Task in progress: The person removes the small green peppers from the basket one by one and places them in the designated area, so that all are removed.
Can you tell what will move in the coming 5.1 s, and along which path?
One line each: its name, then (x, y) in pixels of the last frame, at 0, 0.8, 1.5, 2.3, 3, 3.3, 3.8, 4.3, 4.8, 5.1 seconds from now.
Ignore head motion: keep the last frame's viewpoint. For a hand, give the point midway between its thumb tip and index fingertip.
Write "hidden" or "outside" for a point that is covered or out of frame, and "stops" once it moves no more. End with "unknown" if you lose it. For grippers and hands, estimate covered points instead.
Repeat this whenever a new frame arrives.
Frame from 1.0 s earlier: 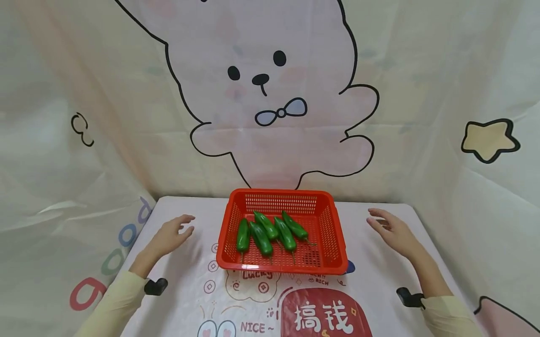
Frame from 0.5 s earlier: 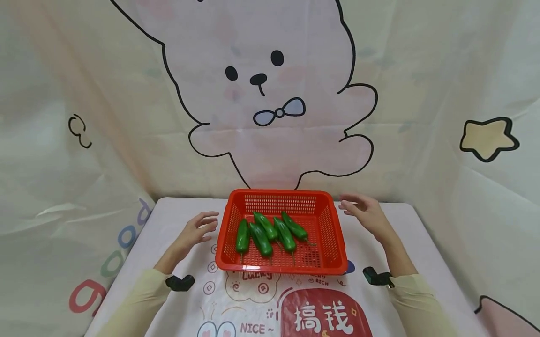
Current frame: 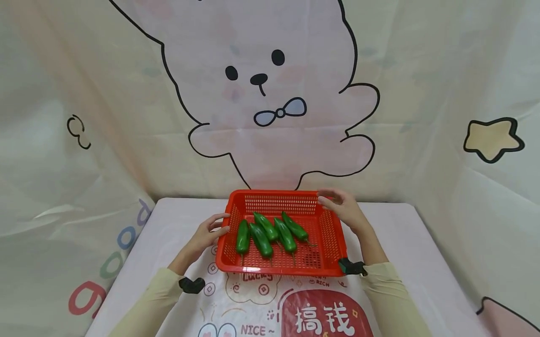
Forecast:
small green pepper: (295, 227) (295, 227) (295, 227) (295, 227) (295, 228) (295, 228) (292, 222) (287, 214) (284, 205) (283, 203)
right hand: (323, 196) (306, 201) (299, 211) (295, 222) (295, 226) (295, 226) (293, 221) (290, 213) (290, 206) (288, 205)

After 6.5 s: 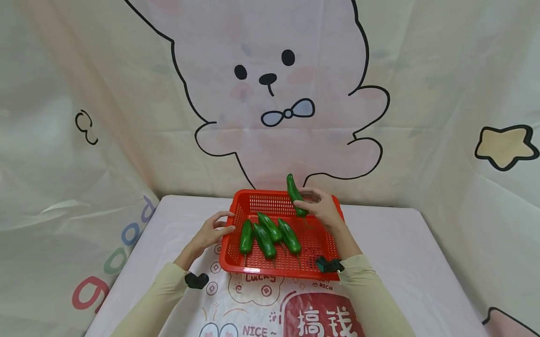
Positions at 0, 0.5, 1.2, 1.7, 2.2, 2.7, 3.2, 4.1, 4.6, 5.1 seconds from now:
small green pepper: (296, 196) (312, 198) (340, 203) (361, 210) (365, 214) (363, 219) (358, 221) (356, 226) stops
right hand: (300, 198) (316, 200) (344, 205) (366, 212) (370, 216) (368, 220) (363, 222) (359, 225) (361, 225) (369, 223)

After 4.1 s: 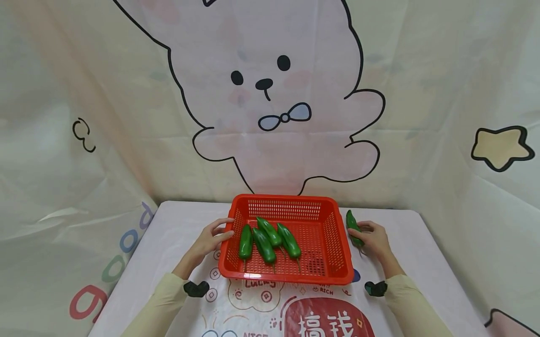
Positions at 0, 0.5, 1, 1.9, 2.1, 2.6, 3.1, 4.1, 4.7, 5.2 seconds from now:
right hand: (358, 228) (360, 228) (368, 225) (361, 211) (355, 207) (336, 199) (322, 199) (299, 212) (292, 220) (289, 226)

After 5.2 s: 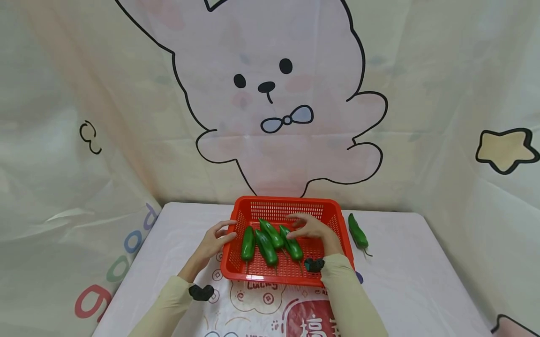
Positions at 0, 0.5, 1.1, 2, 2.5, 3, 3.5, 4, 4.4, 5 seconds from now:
small green pepper: (292, 244) (292, 244) (292, 243) (292, 239) (293, 235) (292, 228) (293, 221) (300, 215) (308, 217) (324, 218)
right hand: (291, 228) (286, 232) (288, 234) (290, 227) (291, 222) (294, 214) (298, 206) (306, 200) (313, 201) (330, 201)

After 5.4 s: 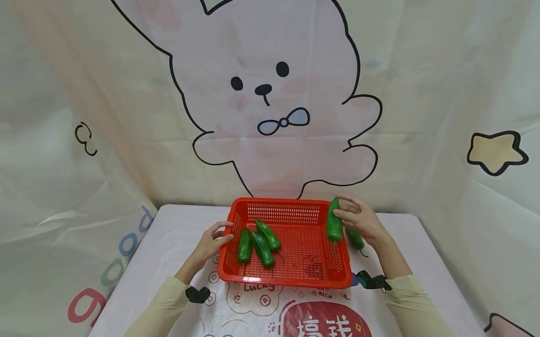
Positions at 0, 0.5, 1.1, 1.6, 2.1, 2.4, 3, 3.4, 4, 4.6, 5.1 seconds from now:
small green pepper: (334, 221) (353, 223) (372, 230) (382, 235) (381, 236) (379, 234) (370, 232) (367, 234) stops
right hand: (341, 204) (359, 207) (379, 215) (387, 220) (386, 222) (382, 222) (373, 221) (370, 223) (375, 224) (385, 222) (382, 223)

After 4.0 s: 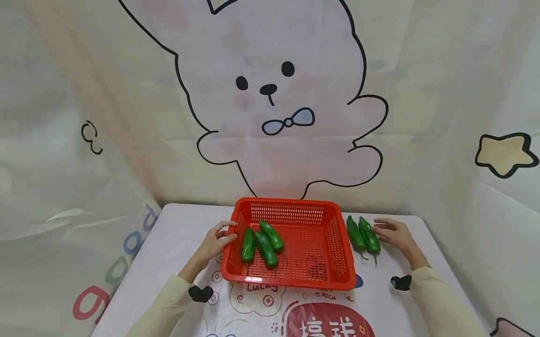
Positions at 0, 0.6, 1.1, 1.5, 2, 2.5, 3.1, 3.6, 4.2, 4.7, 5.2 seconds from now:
right hand: (379, 226) (389, 224) (386, 225) (373, 221) (354, 212) (331, 205) (314, 206) (303, 207) (288, 214) (281, 220) (275, 225)

